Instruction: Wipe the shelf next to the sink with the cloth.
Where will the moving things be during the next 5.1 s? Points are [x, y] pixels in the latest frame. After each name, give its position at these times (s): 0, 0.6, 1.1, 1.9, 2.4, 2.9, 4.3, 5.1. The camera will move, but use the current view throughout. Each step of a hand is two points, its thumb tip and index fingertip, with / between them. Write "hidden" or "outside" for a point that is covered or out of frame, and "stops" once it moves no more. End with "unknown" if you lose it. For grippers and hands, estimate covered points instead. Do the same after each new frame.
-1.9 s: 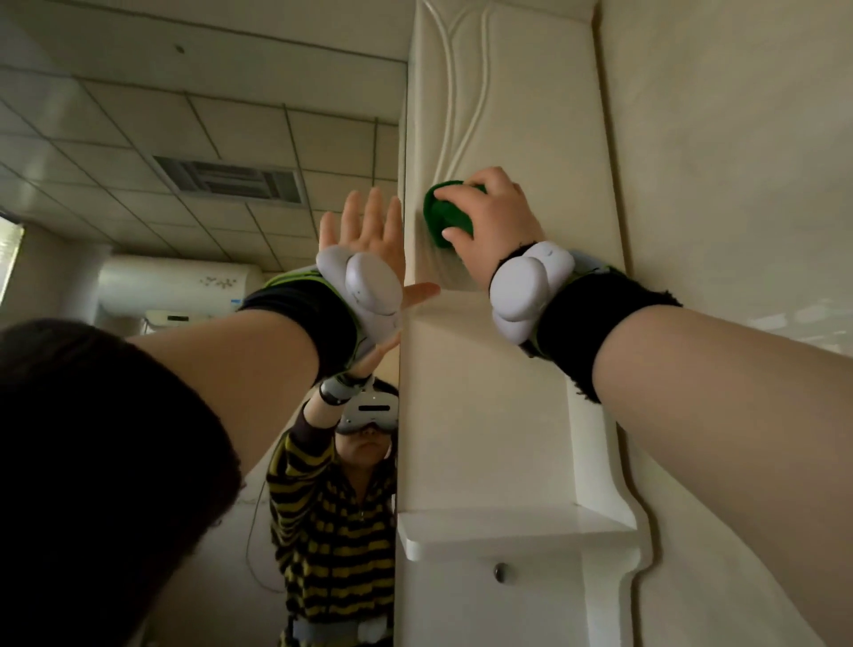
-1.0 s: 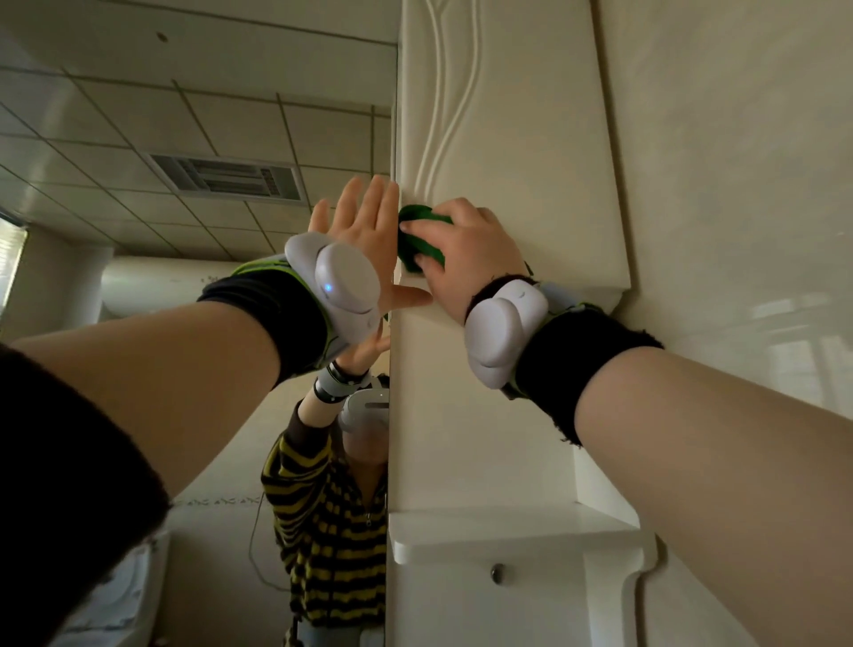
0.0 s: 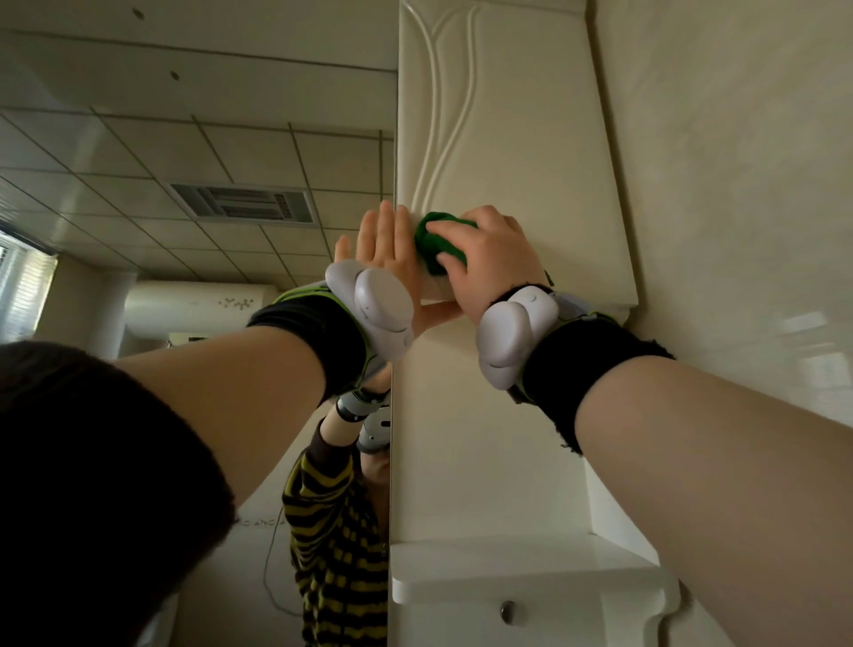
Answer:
green cloth: [440, 241] [458, 213] [469, 235] [486, 256] [496, 207] [503, 219] [530, 223] [546, 227]
left hand: [464, 299]/[401, 197] [482, 292]/[407, 193] [485, 285]/[409, 199] [487, 300]/[411, 204] [488, 297]/[413, 202] [488, 298]/[410, 204] [478, 297]/[398, 206] [477, 301]/[399, 201]
right hand: [443, 250]/[428, 219] [455, 221]/[448, 189] [464, 246]/[457, 210] [482, 267]/[473, 234] [492, 216]/[483, 184] [497, 229]/[494, 195] [530, 235]/[519, 201] [544, 239]/[538, 203]

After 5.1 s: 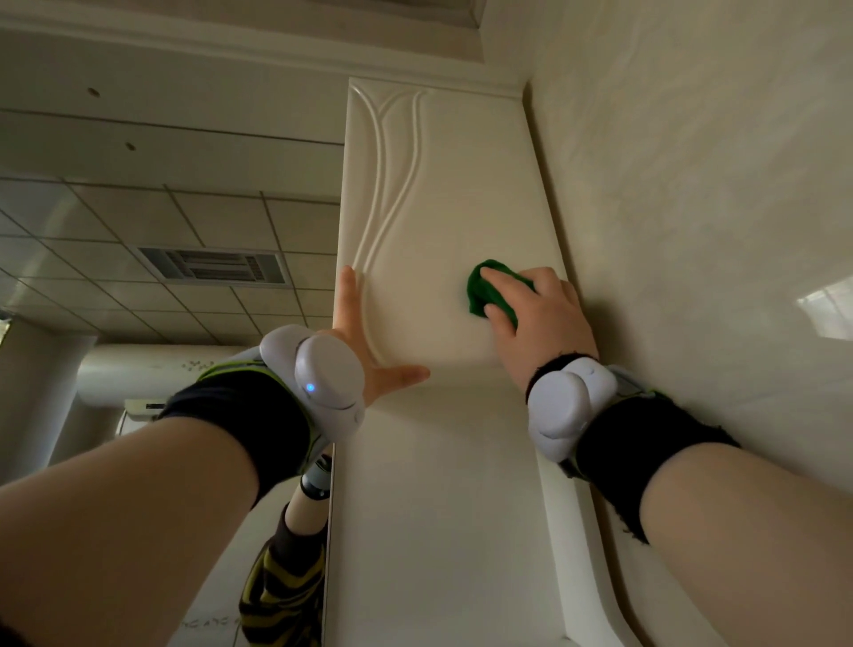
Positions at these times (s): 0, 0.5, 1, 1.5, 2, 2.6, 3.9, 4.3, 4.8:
green cloth: [492, 289] [505, 319] [507, 302] [515, 263] [509, 253] [454, 261] [373, 192] [362, 223] [366, 229]
left hand: [424, 367]/[340, 266] [428, 366]/[350, 260] [430, 364]/[345, 259] [427, 365]/[347, 258] [428, 363]/[347, 255] [428, 359]/[351, 251] [431, 319]/[351, 225] [426, 319]/[337, 217] [434, 322]/[343, 220]
right hand: [490, 301]/[483, 265] [500, 332]/[493, 293] [506, 315]/[496, 279] [513, 273]/[506, 241] [508, 262]/[503, 231] [452, 269]/[441, 237] [374, 198]/[360, 163] [368, 237]/[340, 198] [370, 242]/[342, 204]

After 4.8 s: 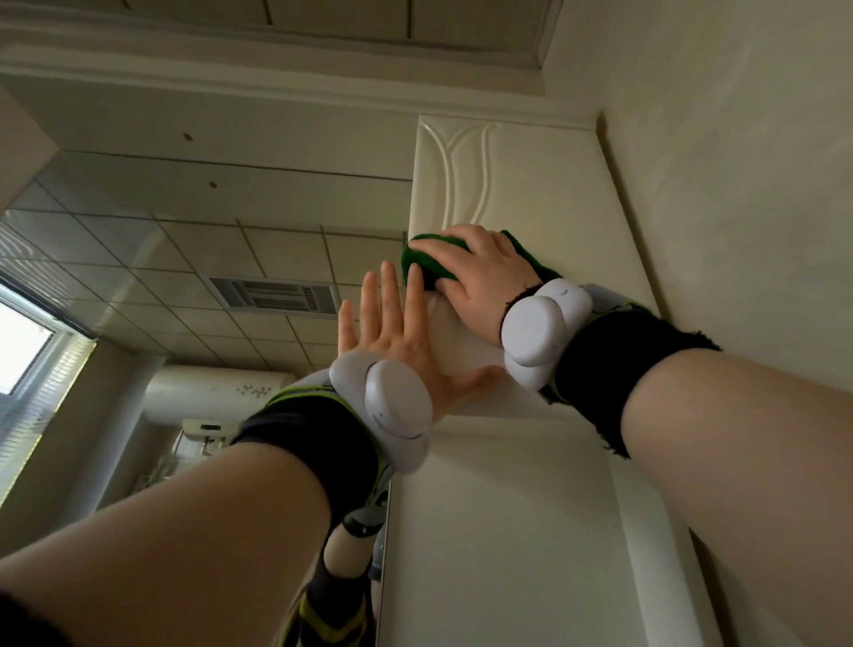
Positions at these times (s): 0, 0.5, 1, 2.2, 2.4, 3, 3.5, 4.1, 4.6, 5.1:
green cloth: [433, 260] [492, 215] [492, 230] [498, 230] [519, 215] [524, 242] [527, 274] [537, 237] [545, 212] [546, 224]
left hand: [507, 363]/[412, 250] [499, 361]/[410, 254] [500, 358]/[410, 252] [545, 340]/[449, 237] [550, 342]/[452, 239] [546, 342]/[453, 244] [553, 339]/[457, 245] [545, 340]/[454, 243] stops
right hand: [437, 274]/[410, 235] [493, 229]/[482, 193] [495, 246]/[480, 204] [501, 241]/[488, 202] [522, 224]/[514, 187] [528, 254]/[514, 214] [531, 292]/[514, 246] [539, 250]/[528, 210] [550, 222]/[542, 186] [553, 234]/[544, 196]

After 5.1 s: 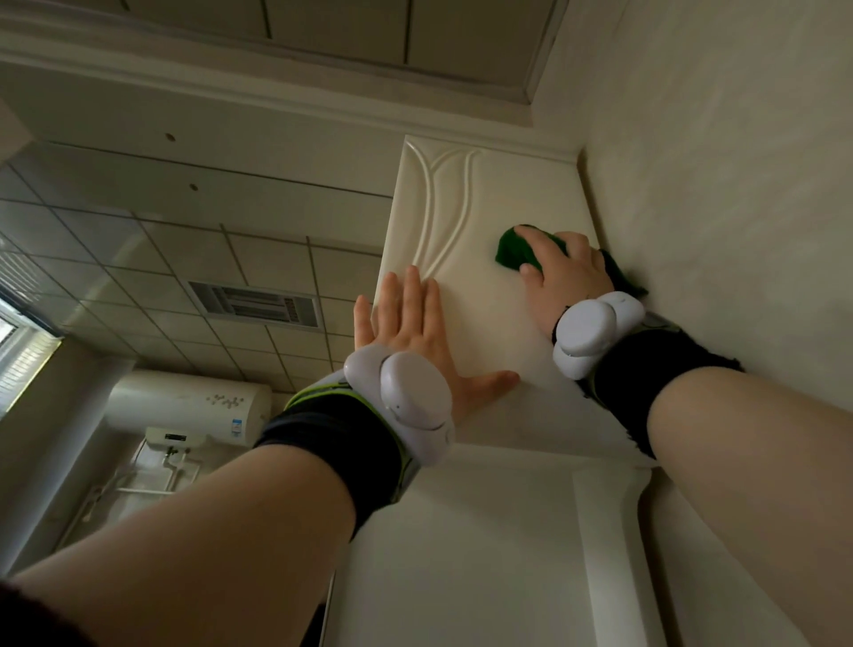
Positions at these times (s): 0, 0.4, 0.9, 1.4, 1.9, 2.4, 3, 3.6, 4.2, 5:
green cloth: [522, 249] [524, 262] [529, 255] [547, 246] [551, 269] [550, 296] [527, 341] [327, 329] [260, 389] [288, 429]
left hand: [514, 365]/[429, 263] [511, 366]/[427, 264] [512, 365]/[427, 264] [509, 367]/[428, 265] [506, 372]/[427, 274] [489, 397]/[421, 299] [417, 454]/[392, 355] [230, 462]/[225, 353] [159, 505]/[171, 395] [207, 547]/[210, 443]
right hand: [529, 260]/[522, 222] [528, 275]/[523, 234] [535, 266]/[526, 228] [554, 259]/[547, 223] [561, 284]/[552, 243] [558, 321]/[550, 276] [540, 387]/[537, 325] [350, 362]/[339, 295] [276, 422]/[264, 362] [310, 451]/[295, 418]

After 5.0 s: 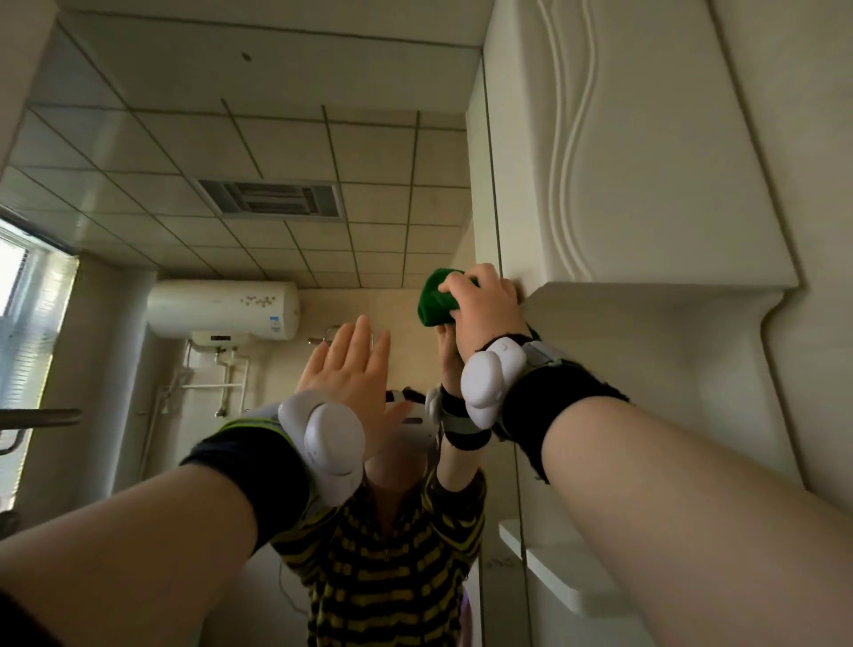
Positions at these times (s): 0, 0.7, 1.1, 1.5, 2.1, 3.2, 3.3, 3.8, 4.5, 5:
green cloth: [441, 297] [441, 259] [443, 314] [450, 347] [451, 382] [454, 457] [455, 456] [461, 416] [457, 491] [457, 533]
left hand: [418, 388]/[388, 314] [426, 427]/[388, 328] [423, 428]/[387, 327] [425, 430]/[388, 328] [424, 428]/[385, 330] [438, 517]/[389, 381] [441, 516]/[390, 381] [432, 508]/[389, 381] [430, 552]/[381, 434] [424, 612]/[383, 480]
right hand: [465, 313]/[445, 288] [466, 274]/[444, 246] [467, 333]/[444, 308] [471, 366]/[453, 339] [473, 403]/[456, 373] [462, 493]/[449, 456] [466, 488]/[449, 451] [479, 447]/[458, 407] [468, 525]/[453, 488] [468, 571]/[451, 532]

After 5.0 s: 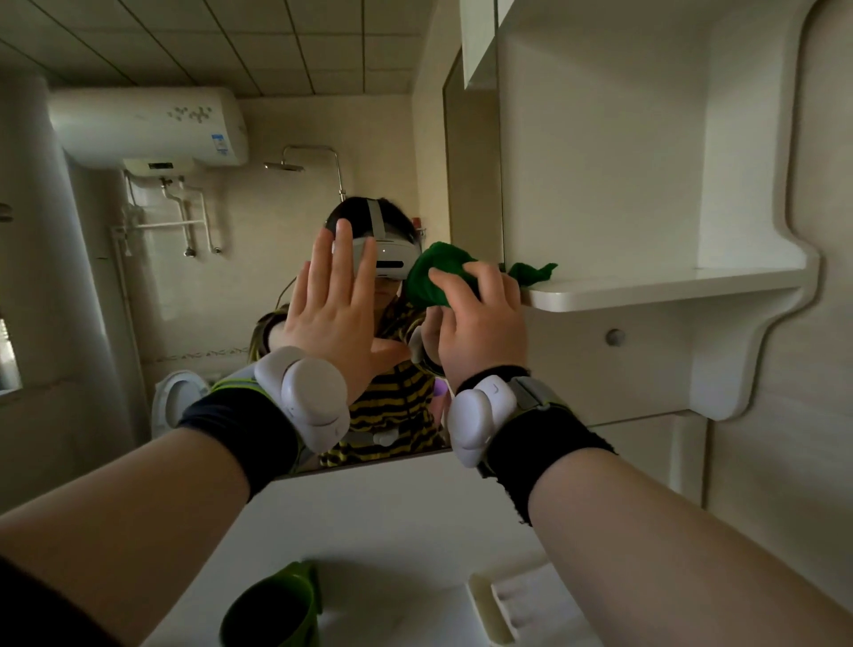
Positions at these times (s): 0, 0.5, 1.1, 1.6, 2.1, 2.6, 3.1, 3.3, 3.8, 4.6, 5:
green cloth: [443, 275] [447, 313] [451, 345] [452, 325] [461, 362] [464, 385] [467, 412] [469, 424] [470, 470] [509, 543] outside
left hand: [415, 341]/[364, 229] [414, 343]/[368, 229] [416, 344]/[369, 228] [410, 336]/[366, 231] [420, 387]/[384, 304] [418, 398]/[390, 310] [419, 402]/[391, 312] [424, 402]/[392, 313] [422, 411]/[389, 314] [424, 465]/[422, 414] outside/[460, 626]
right hand: [454, 306]/[436, 274] [450, 348]/[440, 315] [463, 373]/[446, 346] [460, 349]/[445, 325] [467, 389]/[451, 362] [476, 410]/[456, 384] [482, 448]/[461, 417] [483, 461]/[462, 431] [489, 486]/[461, 460] [515, 541]/[483, 503] outside

